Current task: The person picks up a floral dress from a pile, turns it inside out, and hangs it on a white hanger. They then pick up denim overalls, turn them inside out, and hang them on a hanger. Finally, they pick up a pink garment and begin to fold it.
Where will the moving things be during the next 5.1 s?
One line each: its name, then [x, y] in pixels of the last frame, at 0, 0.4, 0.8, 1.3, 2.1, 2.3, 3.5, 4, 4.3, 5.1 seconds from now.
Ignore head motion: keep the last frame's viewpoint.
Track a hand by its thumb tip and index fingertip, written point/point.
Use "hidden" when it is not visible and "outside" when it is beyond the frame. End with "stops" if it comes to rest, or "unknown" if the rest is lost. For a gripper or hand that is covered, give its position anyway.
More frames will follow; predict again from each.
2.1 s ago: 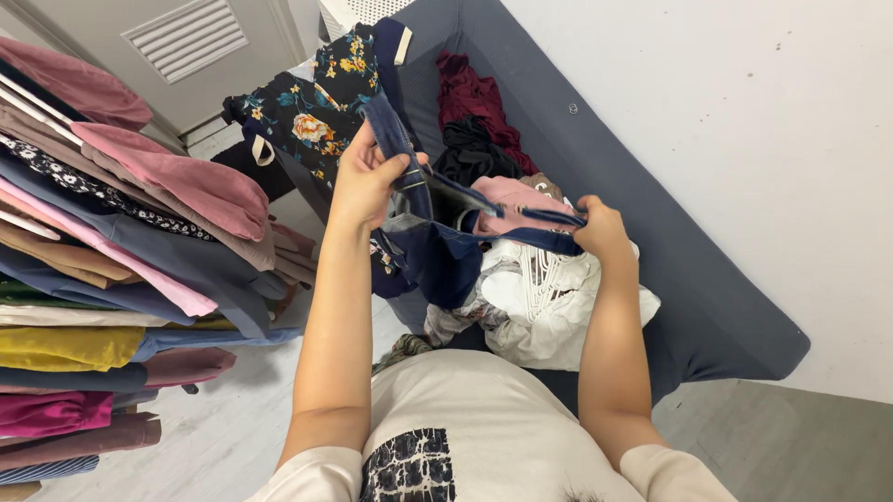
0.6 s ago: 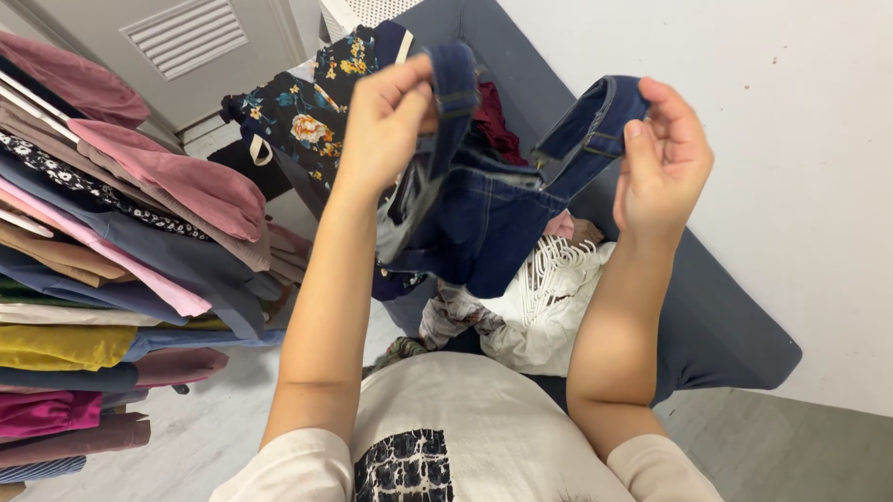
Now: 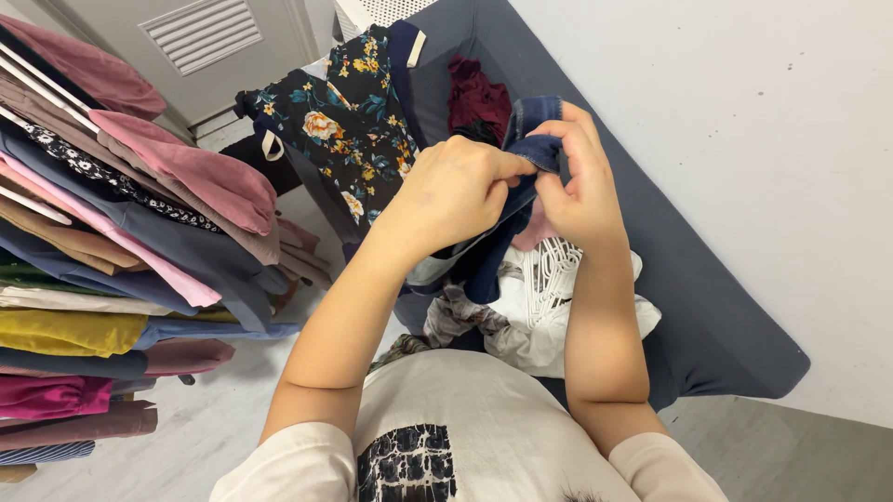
blue denim overalls: [488, 244] [484, 244] [486, 250] [475, 248] [452, 239] [448, 236] [455, 232] [464, 235] [447, 249] [457, 261]
white plastic hanger: hidden hidden hidden hidden hidden hidden [534, 262] [566, 195] [575, 187] [525, 191]
left hand: [498, 179]/[525, 173] [509, 192]/[536, 121] [509, 184]/[513, 186] [452, 129]/[460, 136] [527, 223]/[516, 190] [522, 229]/[513, 202] [499, 255]/[495, 238] [493, 233]/[486, 207] [496, 237]/[489, 207] [399, 177]/[415, 187]
right hand: [547, 174]/[533, 137] [564, 194]/[557, 188] [575, 169]/[590, 150] [657, 161]/[632, 142] [545, 215]/[539, 200] [555, 231]/[551, 221] [535, 275]/[539, 278] [592, 242]/[585, 241] [524, 224]/[511, 227] [599, 205]/[599, 203]

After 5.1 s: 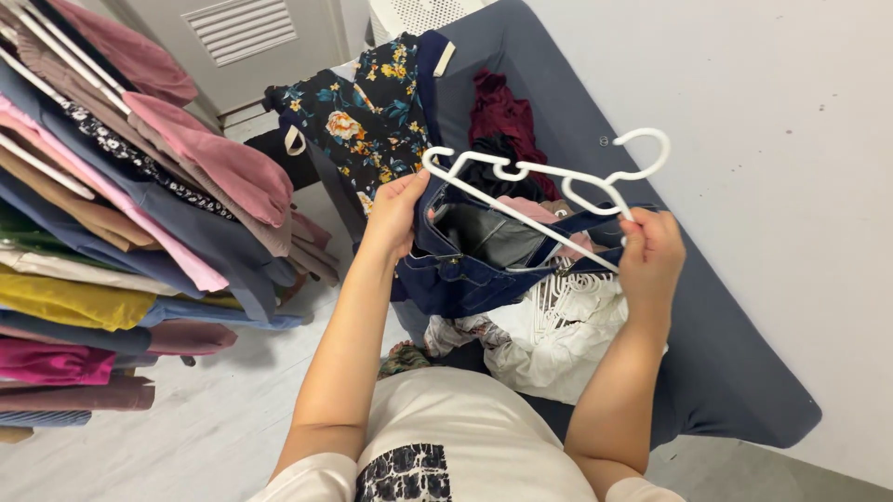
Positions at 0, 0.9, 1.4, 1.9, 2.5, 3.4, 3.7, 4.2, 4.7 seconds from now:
blue denim overalls: [474, 262] [476, 271] [479, 270] [475, 271] [475, 281] [469, 278] [472, 279] [465, 265] [483, 229]
white plastic hanger: [551, 198] [530, 196] [530, 198] [531, 194] [490, 210] [498, 197] [498, 195] [525, 158] [535, 108]
left hand: [424, 172]/[438, 183] [451, 183]/[461, 183] [461, 185]/[448, 196] [466, 181]/[414, 170] [455, 198]/[456, 187] [464, 192]/[463, 184] [465, 197]/[464, 188] [469, 189]/[421, 150] [452, 234]/[423, 183]
right hand: [627, 219]/[627, 217] [591, 215]/[592, 213] [592, 219]/[589, 215] [592, 217]/[588, 215] [654, 224]/[665, 204] [600, 211]/[600, 209] [591, 209]/[599, 194] [600, 174]/[604, 167] [648, 116]/[647, 117]

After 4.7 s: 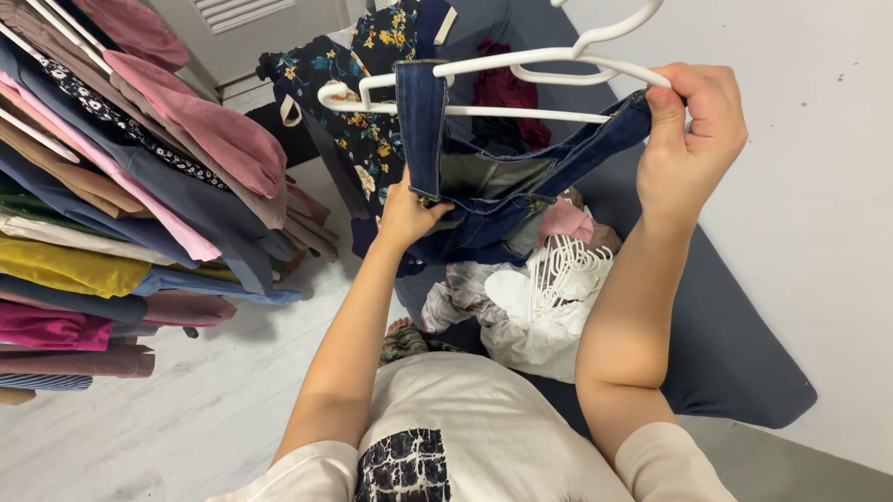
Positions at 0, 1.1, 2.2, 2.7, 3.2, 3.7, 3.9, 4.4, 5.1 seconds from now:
blue denim overalls: [481, 202] [464, 108] [381, 84] [376, 95] [362, 81] [380, 88] [379, 86] [364, 58] [367, 63]
white plastic hanger: [537, 72] outside [376, 6] [378, 18] outside stops
left hand: [450, 208]/[421, 155] [432, 105]/[425, 98] [322, 2]/outside outside outside [350, 86]/[333, 90] [344, 80]/[339, 83] [323, 62]/[306, 58] [325, 70]/[308, 74]
right hand: [654, 77]/[654, 80] outside outside [385, 10]/[380, 2] [357, 1]/outside [410, 77]/[420, 63] [410, 69]/[422, 64] [408, 45]/[410, 39] [414, 57]/[418, 48]

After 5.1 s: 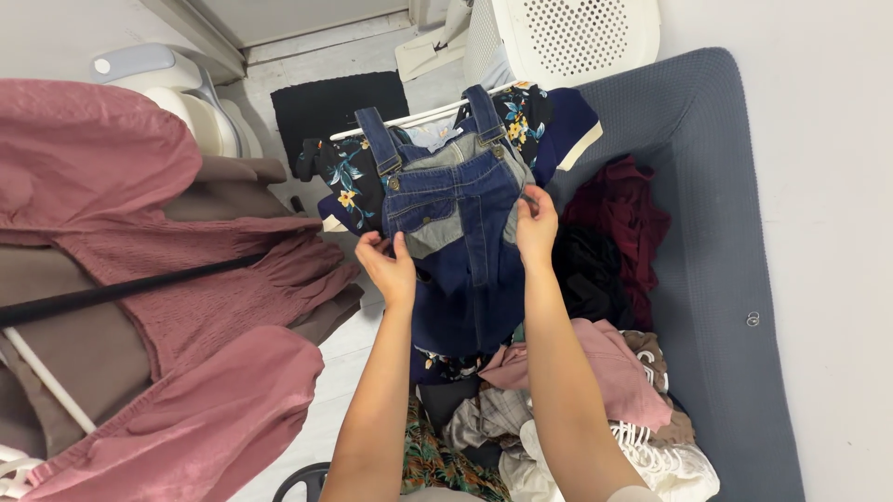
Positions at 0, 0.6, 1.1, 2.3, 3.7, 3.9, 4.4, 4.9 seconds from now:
blue denim overalls: [460, 244] [456, 239] [456, 246] [451, 266] stops
pink ribbed garment: [600, 370] [600, 370] [600, 370] [577, 379] [587, 471] [615, 498] outside outside
left hand: [399, 231]/[375, 229] [408, 249]/[398, 253] [399, 272]/[352, 269] [544, 452]/[555, 449] outside/[622, 501] outside outside outside
right hand: [519, 201]/[526, 187] [502, 230]/[507, 222] [544, 248]/[560, 229] [595, 434]/[606, 417] outside outside outside outside

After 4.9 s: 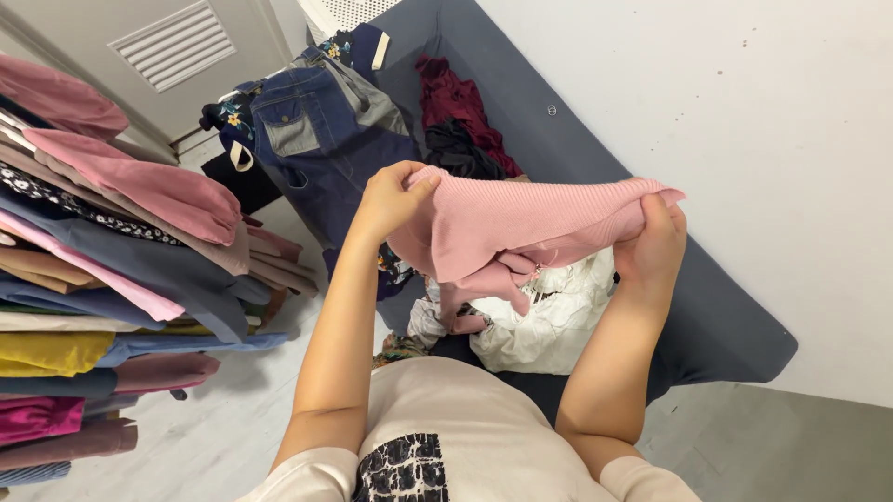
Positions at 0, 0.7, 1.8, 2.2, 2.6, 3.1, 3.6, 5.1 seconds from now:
pink ribbed garment: [516, 230] [477, 259] [436, 255] [453, 253] [482, 260] [477, 245] [456, 247] [484, 241]
left hand: [434, 179]/[426, 171] [475, 269]/[472, 235] [490, 217]/[491, 223] [465, 248]/[464, 197] [468, 219]/[490, 204] [472, 249]/[473, 217] [457, 211]/[470, 191] [474, 227]/[469, 197]
right hand: [650, 192]/[631, 185] [518, 213]/[506, 207] [458, 254]/[463, 229] [502, 235]/[491, 216] [519, 241]/[521, 218] [519, 215]/[505, 196] [490, 219]/[484, 199] [522, 214]/[512, 196]

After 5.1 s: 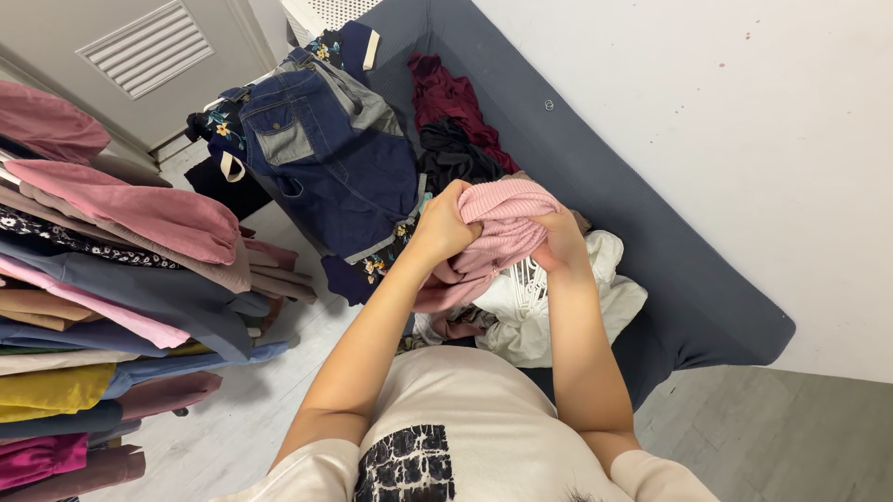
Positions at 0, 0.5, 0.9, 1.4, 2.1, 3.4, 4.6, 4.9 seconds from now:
left hand: [478, 223]/[471, 193] [479, 207]/[492, 189] [476, 211]/[477, 194] [494, 230]/[476, 208] [487, 225]/[487, 200] [469, 207]/[477, 187] [490, 224]/[497, 195] [484, 209]/[482, 188]
right hand: [527, 208]/[515, 190] [507, 219]/[501, 199] [523, 217]/[500, 194] [527, 208]/[518, 190] [516, 206]/[503, 193] [499, 224]/[493, 196] [518, 209]/[511, 188] [523, 212]/[502, 188]

